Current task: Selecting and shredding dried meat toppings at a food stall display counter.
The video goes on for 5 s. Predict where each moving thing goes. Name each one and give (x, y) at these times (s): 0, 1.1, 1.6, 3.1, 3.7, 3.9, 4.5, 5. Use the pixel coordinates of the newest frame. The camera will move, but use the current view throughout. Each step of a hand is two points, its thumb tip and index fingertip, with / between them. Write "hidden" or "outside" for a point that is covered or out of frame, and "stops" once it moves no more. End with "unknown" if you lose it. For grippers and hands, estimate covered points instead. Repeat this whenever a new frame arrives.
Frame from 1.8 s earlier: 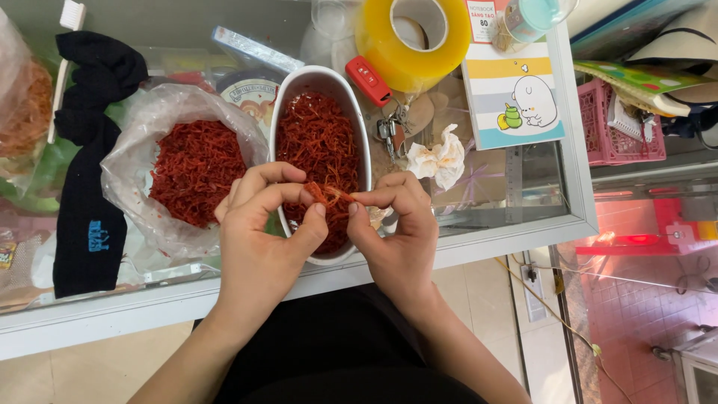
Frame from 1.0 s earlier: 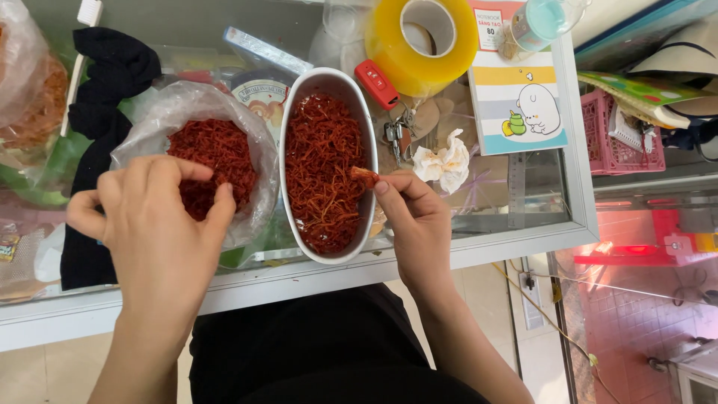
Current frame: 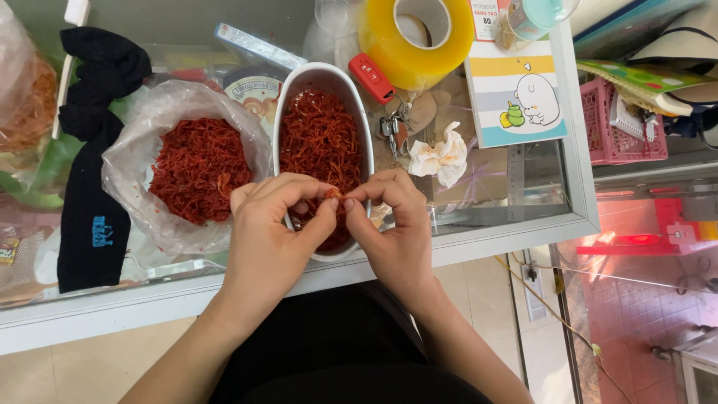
orange-red piece of dried meat: (334, 194) (321, 186) (327, 189) (321, 202) (373, 174) (355, 185) (360, 180) (337, 189)
left hand: (334, 208)/(329, 201) (319, 197)/(311, 197) (326, 205)/(316, 205) (320, 219)/(305, 221) (253, 193)/(240, 200) (226, 175)/(206, 186) (316, 190)/(309, 182) (341, 204)/(336, 193)
right hand: (348, 203)/(355, 198) (338, 209)/(345, 198) (347, 205)/(356, 198) (343, 210)/(347, 199) (388, 183)/(392, 176) (366, 194)/(371, 186) (368, 189)/(371, 185) (348, 202)/(355, 192)

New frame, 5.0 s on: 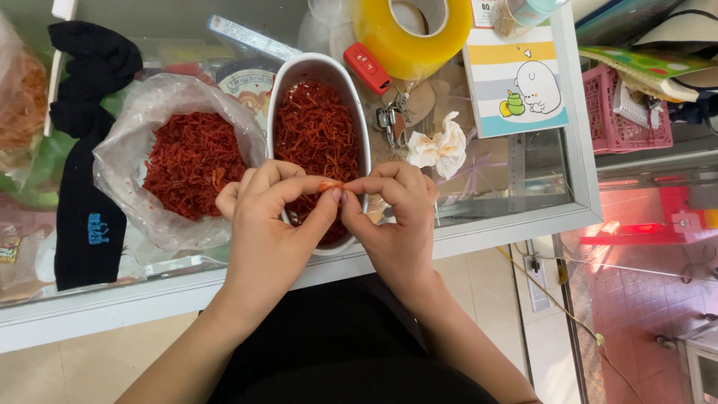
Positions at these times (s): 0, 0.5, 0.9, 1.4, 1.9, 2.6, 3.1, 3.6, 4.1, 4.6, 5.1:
left hand: (336, 200)/(331, 189) (336, 205)/(330, 199) (323, 202)/(322, 185) (324, 211)/(318, 201) (331, 202)/(325, 197) (322, 193)/(321, 181) (330, 203)/(325, 194) (323, 203)/(319, 198) (320, 194)/(316, 184) (333, 207)/(324, 198) (315, 194)/(309, 189)

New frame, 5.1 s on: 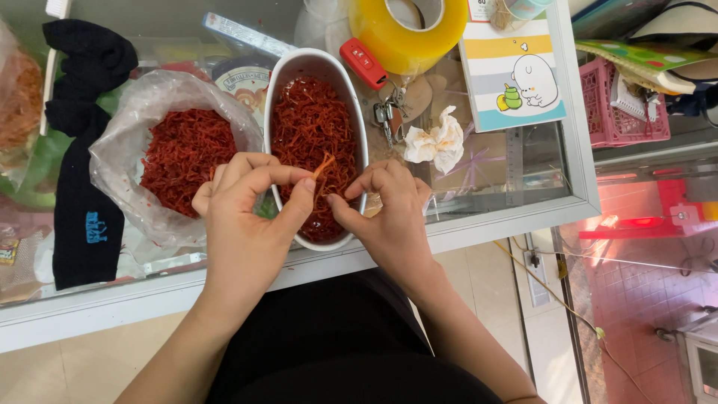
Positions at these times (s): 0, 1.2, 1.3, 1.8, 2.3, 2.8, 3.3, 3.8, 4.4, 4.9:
orange-red piece of dried meat: (322, 168) (342, 184) (332, 190) (331, 197) (326, 199) hidden hidden hidden hidden hidden
left hand: (310, 190)/(304, 185) (316, 198)/(311, 186) (323, 205)/(318, 194) (322, 215)/(316, 203) (321, 213)/(314, 204) (290, 188)/(281, 183) (294, 177)/(289, 170) (299, 193)/(290, 186) (314, 192)/(306, 185) (325, 200)/(318, 193)
right hand: (339, 200)/(351, 196) (344, 195)/(348, 186) (338, 198)/(342, 189) (332, 208)/(340, 196) (330, 208)/(338, 196) (343, 206)/(348, 195) (346, 195)/(342, 185) (342, 194)/(341, 182) (341, 194)/(342, 184) (342, 196)/(341, 188)

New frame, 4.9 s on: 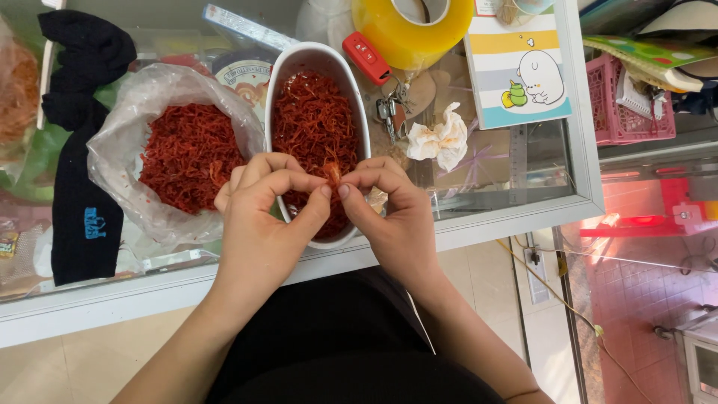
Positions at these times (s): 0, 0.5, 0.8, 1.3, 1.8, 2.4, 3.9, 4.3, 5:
orange-red piece of dried meat: (332, 174) (325, 174) (323, 179) (324, 186) (312, 185) (317, 171) (321, 167) (320, 168) (327, 177)
left hand: (326, 198)/(320, 190) (326, 199)/(318, 192) (326, 204)/(316, 197) (320, 206)/(311, 201) (310, 212)/(302, 205) (315, 193)/(309, 184) (313, 191)/(308, 182) (317, 193)/(309, 182) (322, 201)/(317, 190)
right hand: (344, 194)/(343, 186) (338, 191)/(340, 185) (336, 194)/(342, 188) (335, 196)/(342, 187) (355, 176)/(360, 169) (341, 191)/(341, 181) (339, 192)/(338, 180) (331, 190)/(334, 181) (336, 191)/(342, 184)

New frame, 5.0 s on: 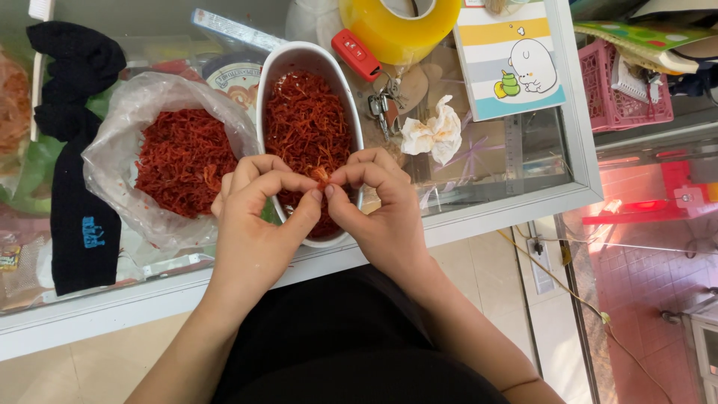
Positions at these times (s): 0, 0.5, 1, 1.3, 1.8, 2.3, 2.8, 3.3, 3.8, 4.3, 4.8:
orange-red piece of dried meat: (320, 176) (319, 180) (323, 187) (319, 188) (303, 164) (316, 177) (320, 179) stops
left hand: (317, 201)/(310, 190) (312, 192)/(305, 180) (326, 204)/(312, 193) (317, 207)/(304, 196) (305, 175)/(294, 166) (316, 190)/(307, 179) stops
right hand: (330, 190)/(335, 182) (327, 197)/(333, 178) (335, 192)/(337, 183) (338, 187)/(337, 177) (350, 178)/(348, 167) (346, 179)/(342, 167) (347, 183)/(341, 172) (335, 191)/(331, 171) (329, 194)/(333, 178) (351, 180)/(350, 178) (336, 187)/(336, 174)

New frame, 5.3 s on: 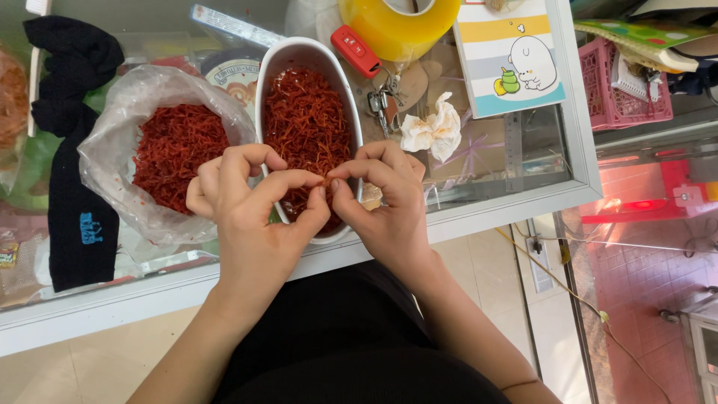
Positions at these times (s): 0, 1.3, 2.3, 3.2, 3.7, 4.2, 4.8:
orange-red piece of dried meat: (326, 181) (327, 179) (324, 179) (317, 176) (322, 184) (305, 172) (325, 184)
left hand: (325, 195)/(314, 184) (322, 195)/(315, 180) (322, 192)/(314, 183) (317, 189)/(305, 181) (321, 195)/(313, 186) (302, 182)/(292, 176) (320, 197)/(311, 186)

